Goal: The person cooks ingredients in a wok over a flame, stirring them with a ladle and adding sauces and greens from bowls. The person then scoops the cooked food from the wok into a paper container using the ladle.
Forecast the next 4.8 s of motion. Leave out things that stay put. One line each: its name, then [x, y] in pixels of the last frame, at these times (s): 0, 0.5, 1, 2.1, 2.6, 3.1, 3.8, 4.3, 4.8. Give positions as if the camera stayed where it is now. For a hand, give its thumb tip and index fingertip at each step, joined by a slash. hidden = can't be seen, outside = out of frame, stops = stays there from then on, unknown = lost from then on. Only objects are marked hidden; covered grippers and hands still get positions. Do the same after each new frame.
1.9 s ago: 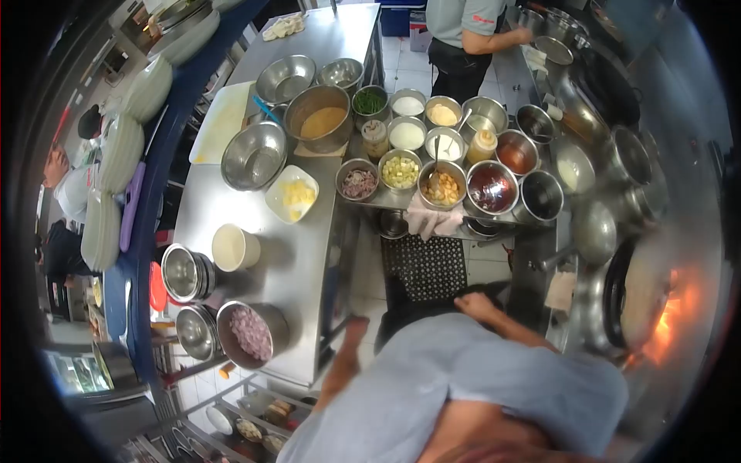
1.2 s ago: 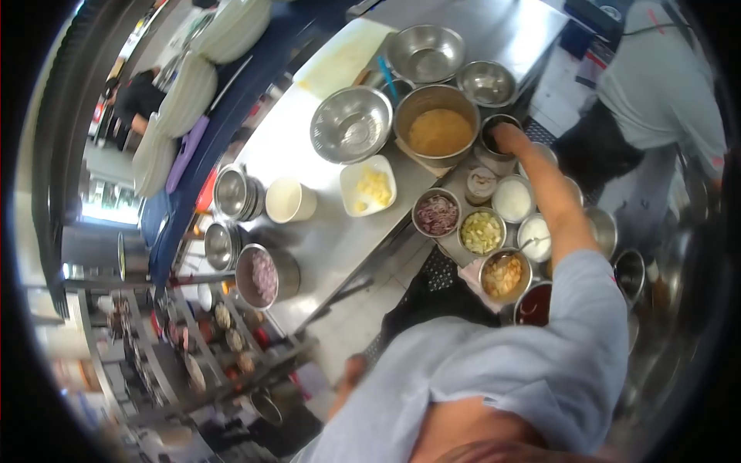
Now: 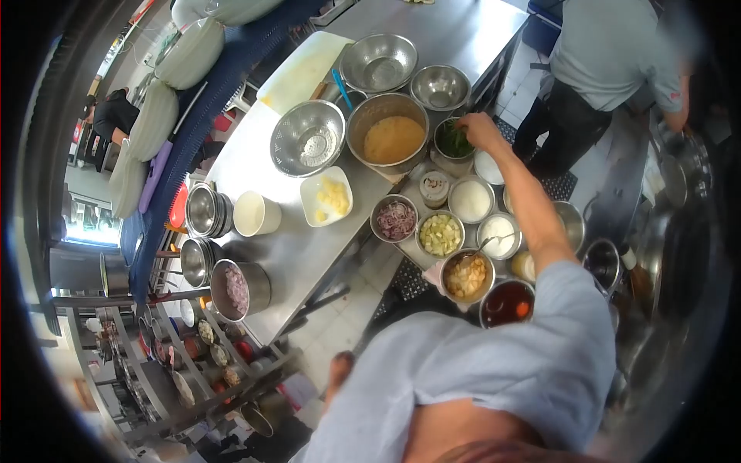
bunch of green scallion strips: [460, 134] [492, 123] [596, 410] hidden hidden hidden hidden hidden hidden
left hand: [349, 356]/[351, 353] [339, 334]/[341, 330] [350, 316]/[354, 311] [340, 357]/[349, 356] [348, 330]/[348, 327] [291, 237]/[294, 233] [310, 200]/[314, 189] [324, 195]/[323, 194] [224, 428]/[249, 424]
right hand: [467, 130]/[458, 125] [506, 126]/[504, 116] [592, 428]/[605, 416] outside [523, 440]/[535, 438] [386, 314]/[382, 302] [424, 302]/[423, 292] [425, 298]/[424, 292] [434, 358]/[436, 354]

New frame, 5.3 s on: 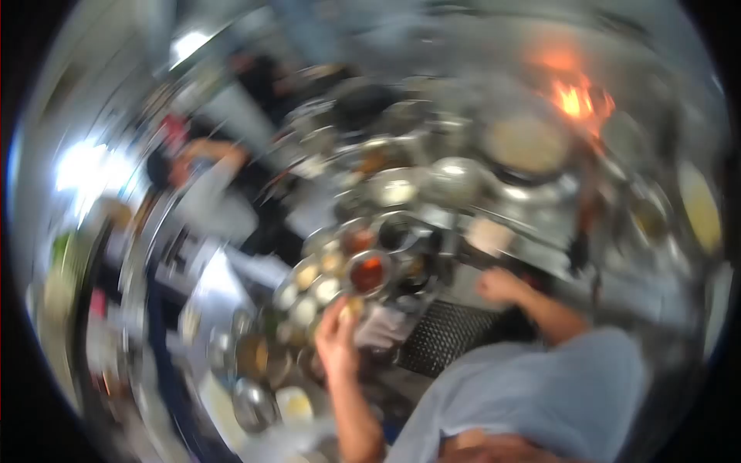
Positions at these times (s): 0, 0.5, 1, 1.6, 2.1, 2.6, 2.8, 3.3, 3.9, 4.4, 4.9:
yellow food chunk: [353, 307] hidden hidden [545, 287] outside hidden hidden hidden hidden hidden hidden
left hand: [351, 313]/[348, 303] [511, 298]/[505, 296] [540, 269]/[531, 269] [542, 294]/[538, 293] outside unknown
right hand: [479, 291]/[483, 291] [606, 149]/[600, 141] [614, 153]/[613, 155] [602, 156]/[598, 152] [527, 307]/[517, 302] [576, 331]/[575, 331] [578, 328]/[576, 329] [541, 319]/[535, 314] [401, 323]/[396, 306] [370, 327]/[369, 337] [372, 324]/[371, 329]

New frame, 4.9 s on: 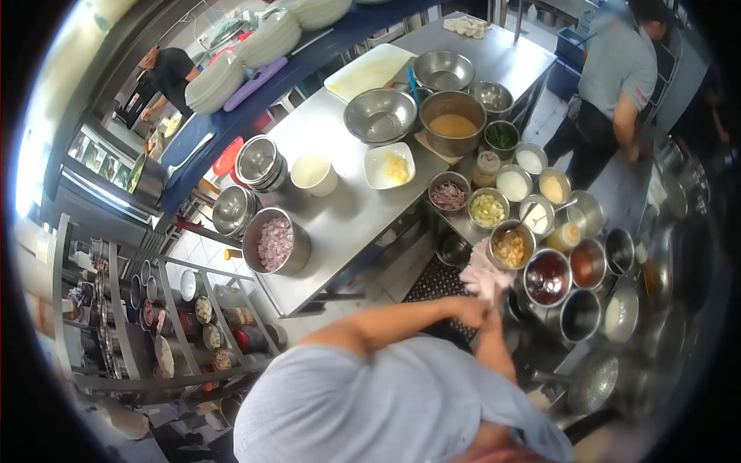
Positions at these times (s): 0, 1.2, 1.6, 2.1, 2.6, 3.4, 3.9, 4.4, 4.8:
white paper container: [314, 175] [349, 210] [351, 208] [351, 208] [351, 208] [351, 208] [351, 208] hidden hidden
folded white cloth: hidden hidden hidden hidden hidden hidden [386, 239] [446, 357] [492, 462]
left hand: [488, 324]/[485, 300] [347, 244]/[343, 226] [402, 328]/[401, 317] [373, 329]/[371, 324] [351, 323]/[352, 322] [396, 249]/[389, 244] [390, 241]/[389, 240] [453, 368]/[466, 363] [507, 458]/outside
right hand: [490, 274]/[484, 267] [424, 414]/[424, 413] [437, 418]/[437, 415] [451, 414]/[455, 413] [455, 398]/[457, 394] [449, 396]/[450, 395] [418, 426]/[420, 431] [446, 413]/[454, 416] [460, 447]/[461, 441]

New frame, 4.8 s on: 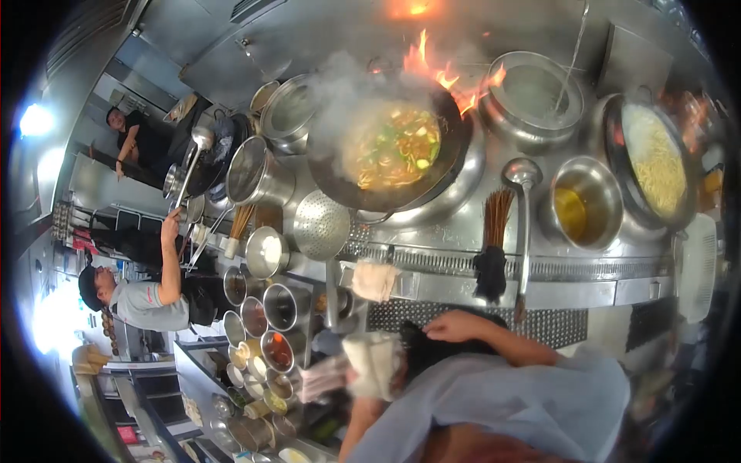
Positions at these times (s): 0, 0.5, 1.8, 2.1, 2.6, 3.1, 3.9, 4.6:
folded white cloth: [373, 363] [355, 315] [336, 313] [340, 315] [340, 316] [335, 318] [352, 304] [348, 304]
long metal ladle: [524, 231] [533, 224] [448, 179] [449, 161] [460, 154] [430, 149] [427, 196] [424, 179]
left hand: [355, 360]/[384, 341] [332, 320]/[379, 301] [316, 306]/[347, 295] [321, 308]/[351, 298] [320, 310]/[347, 302] [317, 314]/[344, 305] [333, 297]/[359, 292] [326, 296]/[355, 288]
right hand: [439, 328]/[440, 322] [528, 269]/[537, 263] [445, 205]/[437, 170] [450, 195]/[450, 165] [454, 201]/[460, 171] [418, 189]/[425, 160] [443, 244]/[435, 203] [455, 222]/[434, 189]

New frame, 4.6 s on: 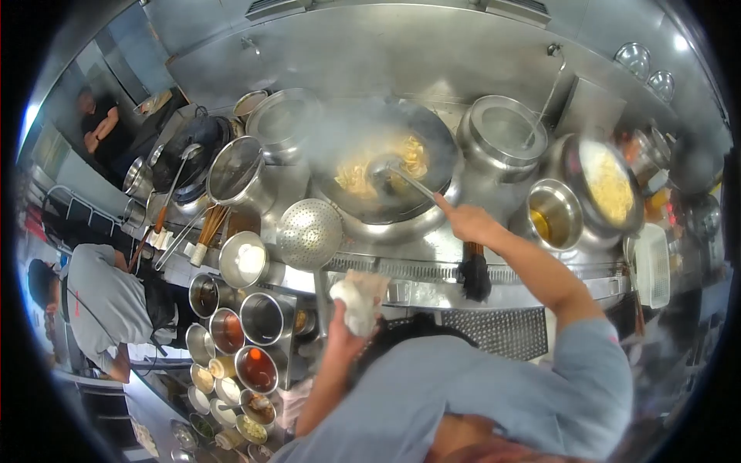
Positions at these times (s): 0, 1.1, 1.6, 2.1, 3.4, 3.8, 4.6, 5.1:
folded white cloth: [355, 306] [374, 221] [373, 223] [375, 221] [450, 443] outside [464, 442] [437, 419]
long metal ladle: [424, 191] [444, 201] [394, 143] [448, 147] [409, 387] outside outside outside
large black wok: [382, 163] [389, 158] [376, 154] [373, 155] [373, 439] outside outside outside
left hand: [333, 298]/[360, 290] [379, 217]/[374, 210] [369, 214]/[381, 219] [385, 215]/[386, 215] [456, 440]/[440, 433] outside [453, 443]/[444, 443] [428, 423]/[421, 422]
right hand: [461, 223]/[441, 195] [454, 240]/[455, 226] [413, 163]/[405, 141] [461, 178]/[463, 158] [451, 374]/[433, 383] outside outside outside

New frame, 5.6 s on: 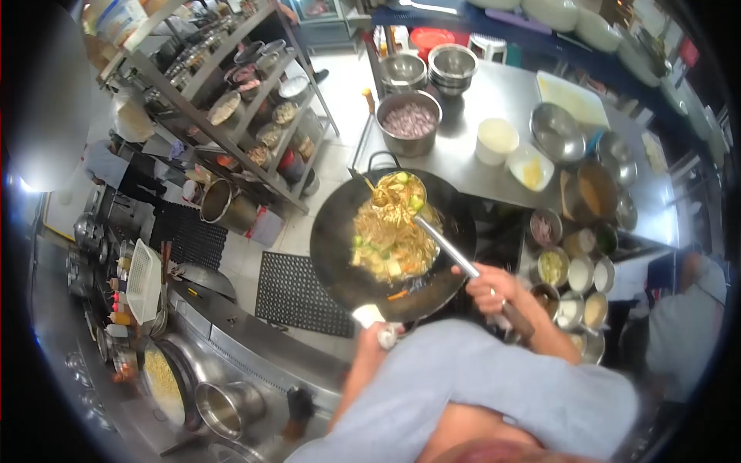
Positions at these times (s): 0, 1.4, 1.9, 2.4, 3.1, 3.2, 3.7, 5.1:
long metal ladle: [447, 247] [468, 259] [477, 253] [474, 250] [495, 231] [506, 218] [554, 131] [519, 161]
right hand: [474, 284]/[457, 271] [486, 294]/[473, 281] [501, 293]/[484, 277] [499, 288]/[482, 276] [518, 267]/[504, 257] [529, 250]/[513, 243] [570, 149]/[560, 147] [524, 210]/[527, 188]

